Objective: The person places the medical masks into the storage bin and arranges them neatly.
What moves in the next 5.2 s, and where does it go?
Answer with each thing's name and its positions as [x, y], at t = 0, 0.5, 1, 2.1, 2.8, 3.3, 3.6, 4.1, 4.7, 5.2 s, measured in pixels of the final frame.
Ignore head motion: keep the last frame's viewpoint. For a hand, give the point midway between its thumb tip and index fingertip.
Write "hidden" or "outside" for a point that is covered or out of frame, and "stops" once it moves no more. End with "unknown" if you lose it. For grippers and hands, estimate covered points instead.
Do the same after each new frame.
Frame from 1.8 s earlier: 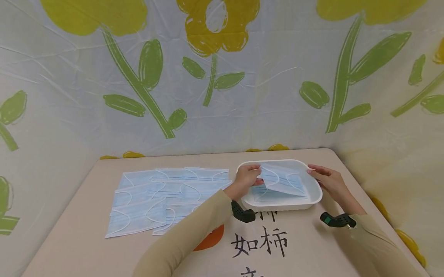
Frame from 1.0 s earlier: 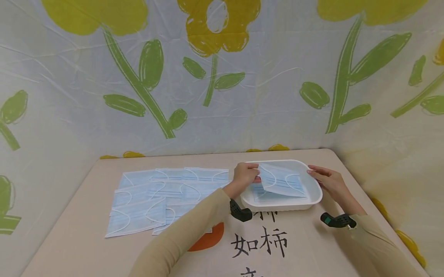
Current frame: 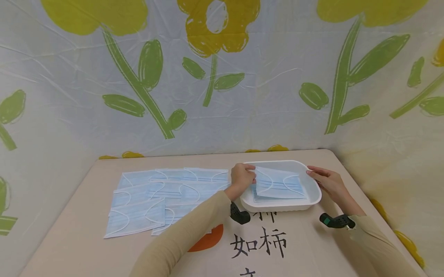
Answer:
left hand: [263, 171] [260, 171] [260, 171] [230, 177] [211, 177] [195, 173] [185, 175] [166, 178] [140, 176] [128, 183]

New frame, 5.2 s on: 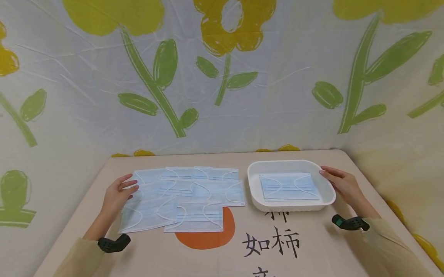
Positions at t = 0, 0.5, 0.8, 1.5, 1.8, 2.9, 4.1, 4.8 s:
light blue medical mask: [148, 214] [148, 214] [148, 214] [148, 214] [148, 214] [147, 214] [150, 210] [155, 201]
left hand: [141, 180] [133, 190] [132, 197] [132, 204] [133, 205] [134, 209] [131, 202] [134, 194]

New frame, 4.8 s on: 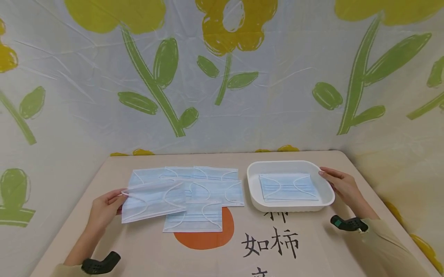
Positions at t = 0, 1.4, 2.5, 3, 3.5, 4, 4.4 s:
light blue medical mask: [155, 201] [197, 189] [222, 177] [233, 173] [248, 169] [263, 168] [273, 173]
left hand: [133, 193] [178, 178] [204, 165] [216, 159] [230, 155] [246, 154] [257, 158]

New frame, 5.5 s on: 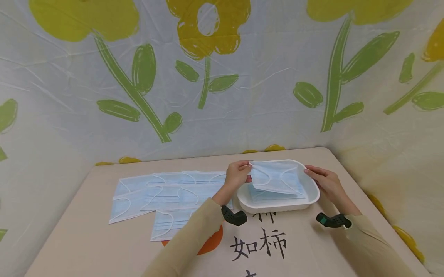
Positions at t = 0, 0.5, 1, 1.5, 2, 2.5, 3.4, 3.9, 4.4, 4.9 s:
light blue medical mask: [275, 178] [280, 179] [281, 184] [281, 186] [279, 187] stops
left hand: [258, 164] [265, 166] [266, 171] [264, 174] [262, 174] [258, 170] [239, 173] [216, 180] [192, 187] [173, 194]

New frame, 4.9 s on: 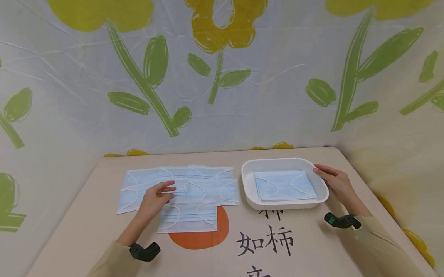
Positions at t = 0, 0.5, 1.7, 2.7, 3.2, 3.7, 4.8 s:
light blue medical mask: [188, 218] [188, 218] [188, 218] [195, 221] [199, 221] [202, 221] [210, 204]
left hand: [181, 188] [172, 197] [171, 206] [175, 205] [180, 203] [183, 205] [190, 188]

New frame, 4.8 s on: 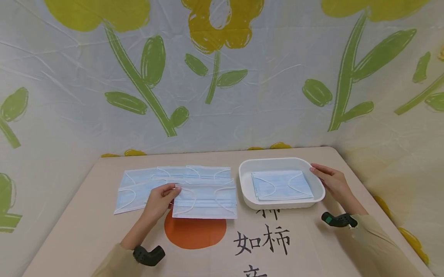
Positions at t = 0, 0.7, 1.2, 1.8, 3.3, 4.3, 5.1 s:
light blue medical mask: [205, 202] [218, 193] [231, 186] [251, 180] [280, 177] [283, 179] [284, 182]
left hand: [187, 188] [200, 179] [213, 172] [233, 165] [267, 164] [269, 168] [270, 172]

